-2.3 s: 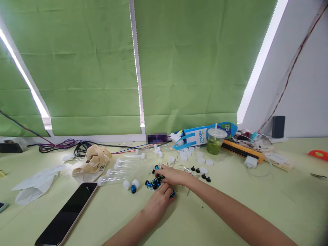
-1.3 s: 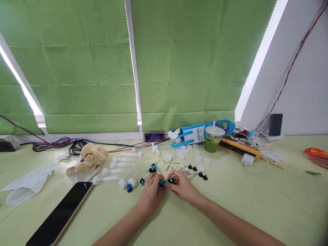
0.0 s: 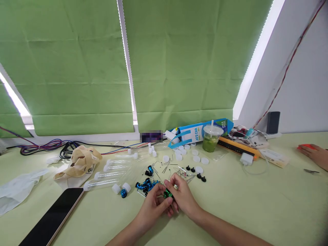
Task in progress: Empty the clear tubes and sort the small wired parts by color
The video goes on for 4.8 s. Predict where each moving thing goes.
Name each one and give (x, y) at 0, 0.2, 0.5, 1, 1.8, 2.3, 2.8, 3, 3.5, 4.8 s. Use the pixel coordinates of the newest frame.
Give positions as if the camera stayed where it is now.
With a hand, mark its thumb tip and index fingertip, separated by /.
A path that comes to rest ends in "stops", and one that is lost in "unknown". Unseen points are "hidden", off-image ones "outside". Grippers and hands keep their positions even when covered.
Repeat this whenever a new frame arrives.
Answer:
green metallic wired part: (168, 195) (161, 188) (162, 188) (164, 194) (159, 193) stops
left hand: (172, 197)/(169, 195) (167, 189)/(166, 189) (167, 192)/(167, 190) (164, 186)/(166, 188) (163, 191)/(163, 195) (161, 183)/(159, 193) (158, 184)/(158, 192) stops
right hand: (166, 181)/(170, 186) (164, 184)/(168, 184) (164, 187)/(163, 183) (164, 185)/(167, 188) (162, 190)/(163, 193) (161, 197)/(159, 198) (162, 193)/(163, 191) (162, 194)/(162, 190) (162, 196)/(162, 188) (161, 199)/(163, 189)

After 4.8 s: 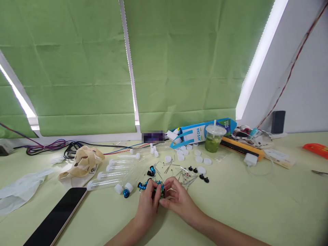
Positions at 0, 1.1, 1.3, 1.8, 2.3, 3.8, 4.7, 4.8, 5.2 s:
green metallic wired part: (162, 193) (163, 196) (162, 196) (163, 194) (163, 190) (164, 188) (163, 186) stops
left hand: (160, 186)/(159, 192) (159, 187)/(159, 192) (159, 186)/(158, 193) (161, 186)/(160, 191) (161, 184)/(163, 187) (166, 191)/(166, 187) (165, 188)/(165, 184) stops
right hand: (163, 200)/(166, 190) (162, 205)/(165, 192) (165, 192)/(165, 191) (164, 197)/(165, 192) (166, 194)/(169, 185) (169, 186)/(168, 180) (168, 189)/(169, 185) (167, 190)/(169, 184) (168, 187)/(167, 183)

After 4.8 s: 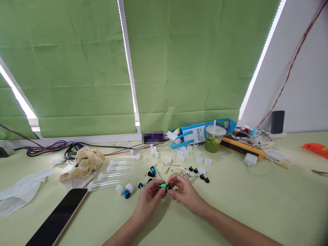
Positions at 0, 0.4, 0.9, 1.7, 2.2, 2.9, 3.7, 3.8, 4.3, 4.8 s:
right hand: (168, 191)/(169, 185) (168, 188)/(168, 184) (167, 191)/(167, 185) (168, 189)/(169, 182) (169, 186)/(169, 185) (168, 188)/(169, 183) (168, 185)/(169, 187) (168, 187)/(168, 184) (169, 183)/(169, 187) (170, 184)/(169, 183)

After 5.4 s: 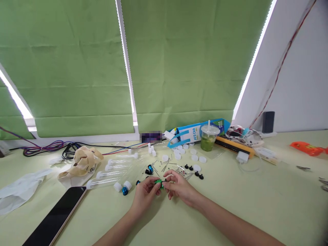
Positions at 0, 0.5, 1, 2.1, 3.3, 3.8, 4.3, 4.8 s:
green metallic wired part: (160, 184) (160, 185) (159, 185) (162, 185) (164, 194) (163, 192) stops
left hand: (161, 184)/(161, 181) (159, 181)/(162, 184) (157, 181)/(160, 182) (160, 185)/(161, 190) (163, 195)/(163, 195) (161, 192)/(164, 193) (159, 191)/(165, 190) (160, 192)/(164, 188)
right hand: (165, 183)/(166, 179) (162, 189)/(166, 187) (163, 186)/(169, 184) (164, 186)/(169, 184) (185, 172)/(178, 172) (187, 174)/(179, 173) (185, 173)/(178, 172) (181, 171)/(175, 171)

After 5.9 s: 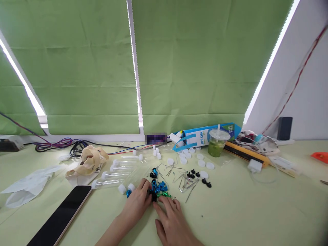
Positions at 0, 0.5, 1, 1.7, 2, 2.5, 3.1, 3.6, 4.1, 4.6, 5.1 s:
blue metallic wired part: (153, 194) (153, 193) (157, 193) (163, 198) stops
left hand: (147, 194)/(152, 191) (148, 194)/(149, 193) (155, 200)/(157, 197) (161, 202)/(160, 201) (165, 205)/(163, 197) (168, 208)/(165, 200) (165, 200)/(165, 201) (163, 199)/(162, 199) (164, 201)/(162, 201) stops
right hand: (157, 222)/(152, 204) (161, 215)/(156, 203) (164, 207)/(163, 194) (168, 200)/(167, 196) (168, 200)/(164, 194) (167, 200)/(165, 196) (167, 199)/(164, 196) (167, 204)/(165, 193) (167, 200)/(165, 198) (166, 203)/(167, 197) (166, 205)/(167, 198)

